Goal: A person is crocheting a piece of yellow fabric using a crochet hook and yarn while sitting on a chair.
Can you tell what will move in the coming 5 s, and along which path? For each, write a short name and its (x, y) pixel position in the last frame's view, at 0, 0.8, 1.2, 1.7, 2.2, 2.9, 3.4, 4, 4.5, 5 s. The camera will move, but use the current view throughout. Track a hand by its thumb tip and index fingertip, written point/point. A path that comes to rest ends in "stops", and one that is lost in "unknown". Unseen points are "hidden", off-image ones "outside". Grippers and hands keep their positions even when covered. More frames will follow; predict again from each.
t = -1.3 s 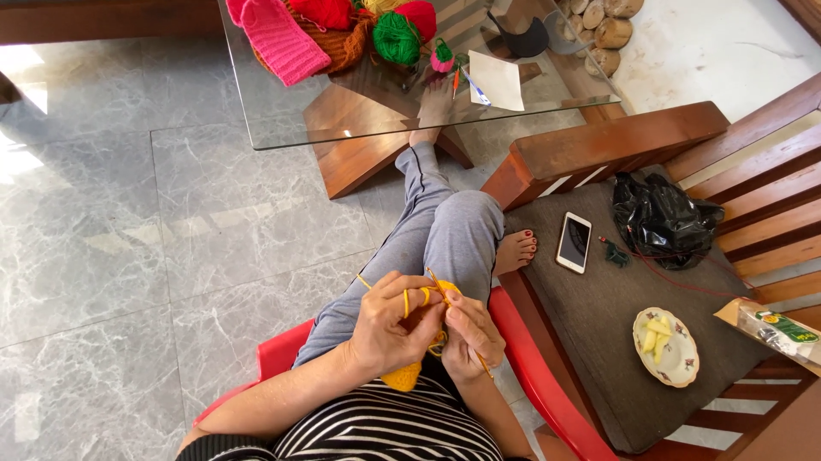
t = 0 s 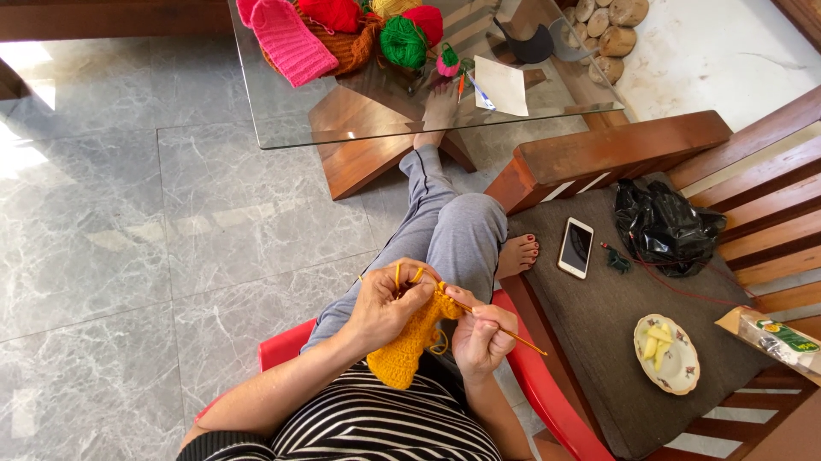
yellow crocheted fabric with yarn: (407, 343) (414, 344) (413, 348) (406, 360) (403, 358) (400, 349) (391, 352) (406, 352) stops
orange crochet hook: (498, 328) (483, 333) (474, 336) (467, 331) (485, 332) (486, 346) (503, 350) (509, 332) (506, 330) (499, 334)
left hand: (431, 289)/(435, 293) (434, 296)/(437, 246) (442, 298)/(411, 224) (445, 321)/(424, 238) (445, 319)/(424, 240) (440, 302)/(433, 239) (433, 316)/(451, 270) (441, 315)/(447, 257) (439, 308)/(444, 259) (434, 301)/(444, 267)
right hand: (494, 324)/(479, 318) (470, 323)/(464, 316) (464, 326)/(458, 316) (448, 323)/(443, 319) (469, 322)/(457, 311) (478, 342)/(474, 330) (494, 346)/(489, 336) (505, 328)/(492, 322) (498, 330)/(487, 321) (488, 329)/(482, 321)

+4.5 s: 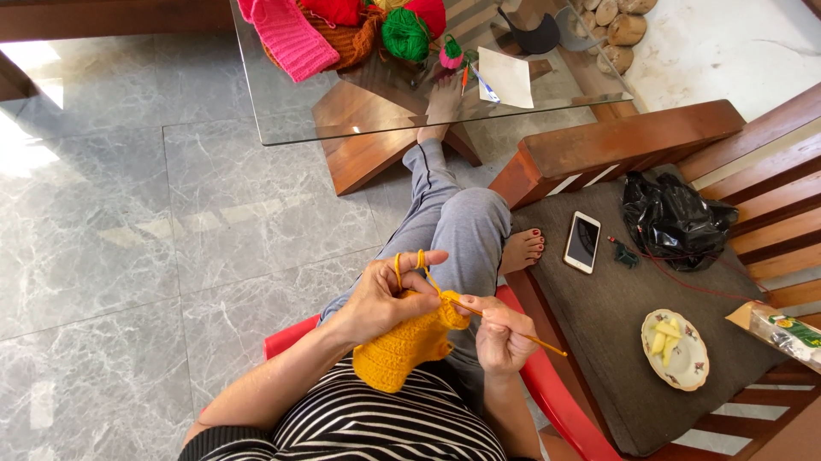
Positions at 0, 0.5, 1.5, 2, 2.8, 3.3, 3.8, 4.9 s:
yellow crocheted fabric with yarn: (402, 344) (403, 345) (403, 352) (401, 348) (381, 357) (385, 354) (399, 356) (423, 350)
orange crochet hook: (507, 327) (500, 330) (479, 325) (480, 338) (504, 340) (505, 347) (485, 314) (500, 294)
left hand: (439, 304)/(445, 254) (434, 297)/(444, 263) (444, 308)/(436, 245) (435, 294)/(441, 253) (429, 313)/(444, 297) (428, 317)/(433, 299) (455, 324)/(449, 273) (440, 325)/(440, 236)
right hand: (499, 326)/(488, 317) (489, 325)/(483, 317) (458, 316)/(452, 304) (470, 328)/(464, 317) (495, 342)/(483, 335) (493, 340)/(482, 340) (474, 309)/(460, 306) (506, 292)/(491, 296)

